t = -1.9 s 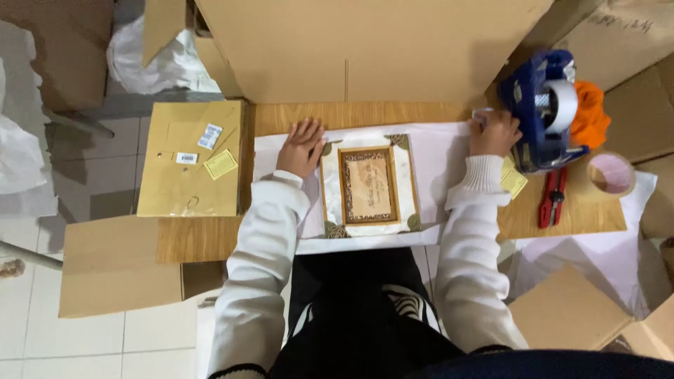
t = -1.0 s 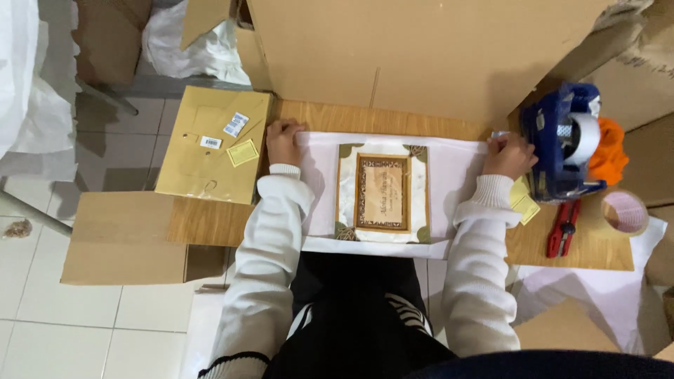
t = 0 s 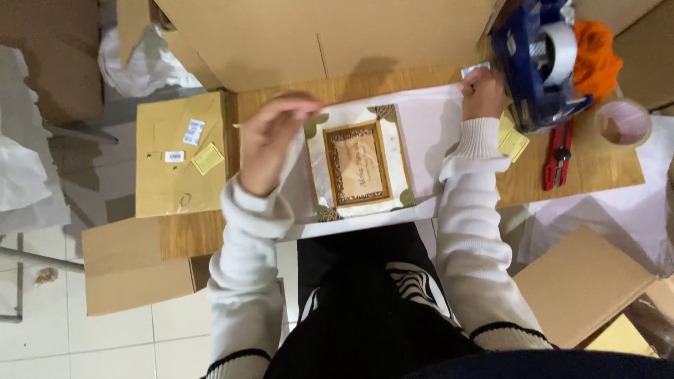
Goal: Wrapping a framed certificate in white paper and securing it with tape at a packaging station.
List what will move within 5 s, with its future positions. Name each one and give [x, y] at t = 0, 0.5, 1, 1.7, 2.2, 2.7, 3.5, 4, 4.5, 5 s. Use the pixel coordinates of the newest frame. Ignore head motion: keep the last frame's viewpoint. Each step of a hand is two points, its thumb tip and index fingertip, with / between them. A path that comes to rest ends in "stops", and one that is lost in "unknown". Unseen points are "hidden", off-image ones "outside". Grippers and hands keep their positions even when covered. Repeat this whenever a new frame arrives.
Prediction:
white wrapping paper sheet: [363, 163] [363, 166] [358, 167] [356, 172] [355, 175] stops
left hand: [305, 113]/[313, 106] [411, 115]/[412, 97] [404, 112]/[398, 104] [396, 113]/[397, 109] [398, 118]/[398, 114] [397, 117]/[397, 116] [397, 119]/[397, 116] [401, 129]/[392, 115] stops
right hand: [467, 88]/[467, 84] [461, 86]/[462, 87] [465, 82]/[466, 81] [459, 89]/[462, 88] [453, 114]/[452, 113] [411, 155]/[413, 159] [408, 168]/[403, 165] [419, 172]/[412, 167] [416, 159]/[436, 135] [445, 175]/[461, 149]

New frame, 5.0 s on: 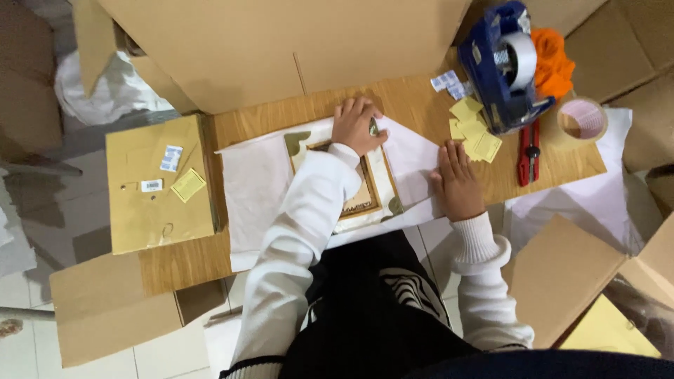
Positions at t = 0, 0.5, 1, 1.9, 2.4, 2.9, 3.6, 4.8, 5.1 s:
left hand: [385, 133]/[377, 119] [386, 132]/[383, 129] [389, 130]/[386, 131] [392, 133]/[385, 134] [395, 137]/[386, 135] [392, 135]/[383, 134] [386, 168]/[383, 167] [411, 234]/[403, 215] [408, 229]/[403, 217]
right hand: [430, 173]/[442, 147] [457, 217]/[455, 205] [470, 200]/[465, 195] [456, 183]/[454, 178] [423, 160]/[421, 153] [454, 193]/[454, 184] [460, 197]/[462, 194] [466, 182]/[461, 180] [427, 163]/[424, 156]

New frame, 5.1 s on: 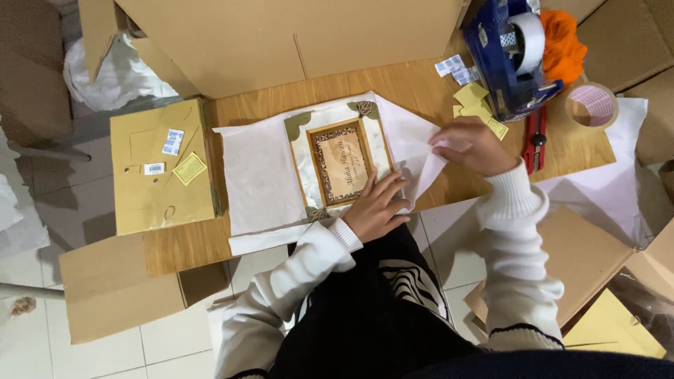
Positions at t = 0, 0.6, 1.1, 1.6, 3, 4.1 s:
left hand: [410, 219]/[405, 207] [418, 213]/[402, 210] [408, 201]/[401, 202] [417, 196]/[402, 200] [409, 195]/[405, 164] [410, 195]/[405, 161]
right hand: [430, 152]/[427, 145] [414, 144]/[410, 136] [408, 149]/[407, 138] [390, 150]/[399, 141] [437, 129]/[438, 125] [449, 131]/[453, 132]

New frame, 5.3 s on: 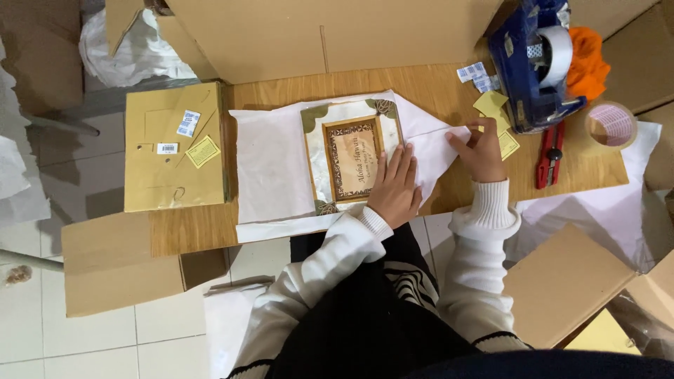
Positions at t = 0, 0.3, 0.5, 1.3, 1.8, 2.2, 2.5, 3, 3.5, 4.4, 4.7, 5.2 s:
white wrapping paper sheet: [348, 164] [336, 163] [324, 163] [320, 161] [345, 164] [345, 165] [356, 164] [353, 165] [356, 164] [358, 163] stops
left hand: [421, 187]/[415, 159] [406, 176]/[413, 151] [381, 165]/[389, 146] [300, 166]/[300, 149] [407, 222]/[413, 205] [413, 216]/[414, 202] [417, 214]/[418, 203] [426, 211]/[419, 206] [427, 214]/[420, 205] [444, 203]/[443, 195] [440, 204]/[447, 190] [368, 96]/[377, 86]
right hand: [451, 136]/[473, 122] [426, 130]/[441, 121] [386, 144]/[395, 132] [369, 162]/[367, 152] [453, 144]/[464, 131] [457, 141]/[445, 132] [528, 154]/[487, 166] [431, 151]/[467, 110] [457, 94]/[465, 85] [466, 91]/[460, 87] [491, 113]/[502, 87] [439, 209]/[434, 216]

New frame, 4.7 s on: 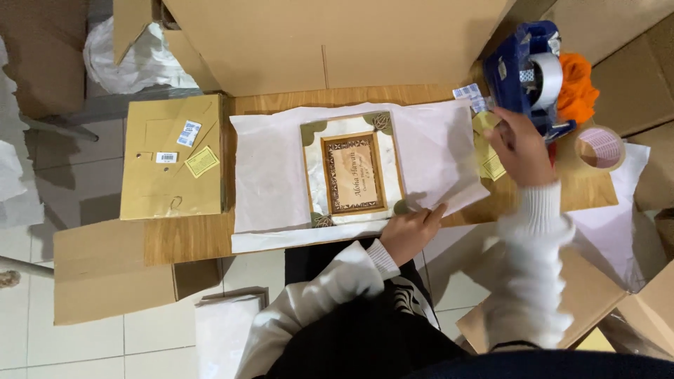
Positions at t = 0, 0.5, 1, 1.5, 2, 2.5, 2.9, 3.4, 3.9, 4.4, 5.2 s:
white wrapping paper sheet: [356, 174] [358, 174] [360, 168] [362, 168] [360, 170] [358, 172] [334, 175] [330, 173] [328, 176] [353, 177] [348, 177]
left hand: [435, 219]/[442, 206] [366, 113]/[375, 104] [384, 112]/[385, 112] [390, 111]/[390, 114] [390, 110]/[402, 103] [391, 114]/[397, 107] [394, 110]/[392, 108] [391, 112]/[393, 107] [384, 112]/[390, 106] [386, 111]/[392, 109] [386, 104]/[394, 112]
right hand: [485, 132]/[495, 108] [433, 224]/[428, 230] [424, 223]/[424, 230] [422, 220]/[426, 221] [421, 221]/[428, 225] [422, 221]/[429, 227] [420, 224]/[419, 224] [416, 224]/[410, 226] [418, 218]/[421, 218] [424, 221]/[465, 214] [406, 211]/[443, 202]

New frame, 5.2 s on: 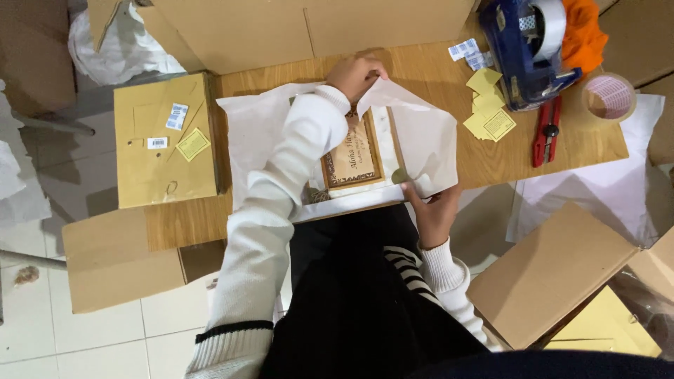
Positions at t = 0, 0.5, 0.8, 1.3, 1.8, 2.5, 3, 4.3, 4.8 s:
white wrapping paper sheet: [342, 153] [342, 149] [342, 150] [350, 152] [351, 153] [331, 156] [319, 157] stops
left hand: [377, 72]/[386, 80] [382, 84]/[386, 79] [381, 85]/[383, 77] [378, 82]/[385, 83] [379, 86]/[386, 86] [363, 78]/[381, 80] [367, 87]/[369, 70] [357, 91]/[352, 73] [343, 85]/[334, 78]
right hand: [404, 184]/[442, 172] [405, 186]/[441, 176] [404, 185]/[440, 174] [405, 187]/[441, 174] [406, 187]/[440, 181] [409, 187]/[413, 183] [411, 190]/[399, 188] [378, 206]/[368, 207] [377, 205]/[368, 206]

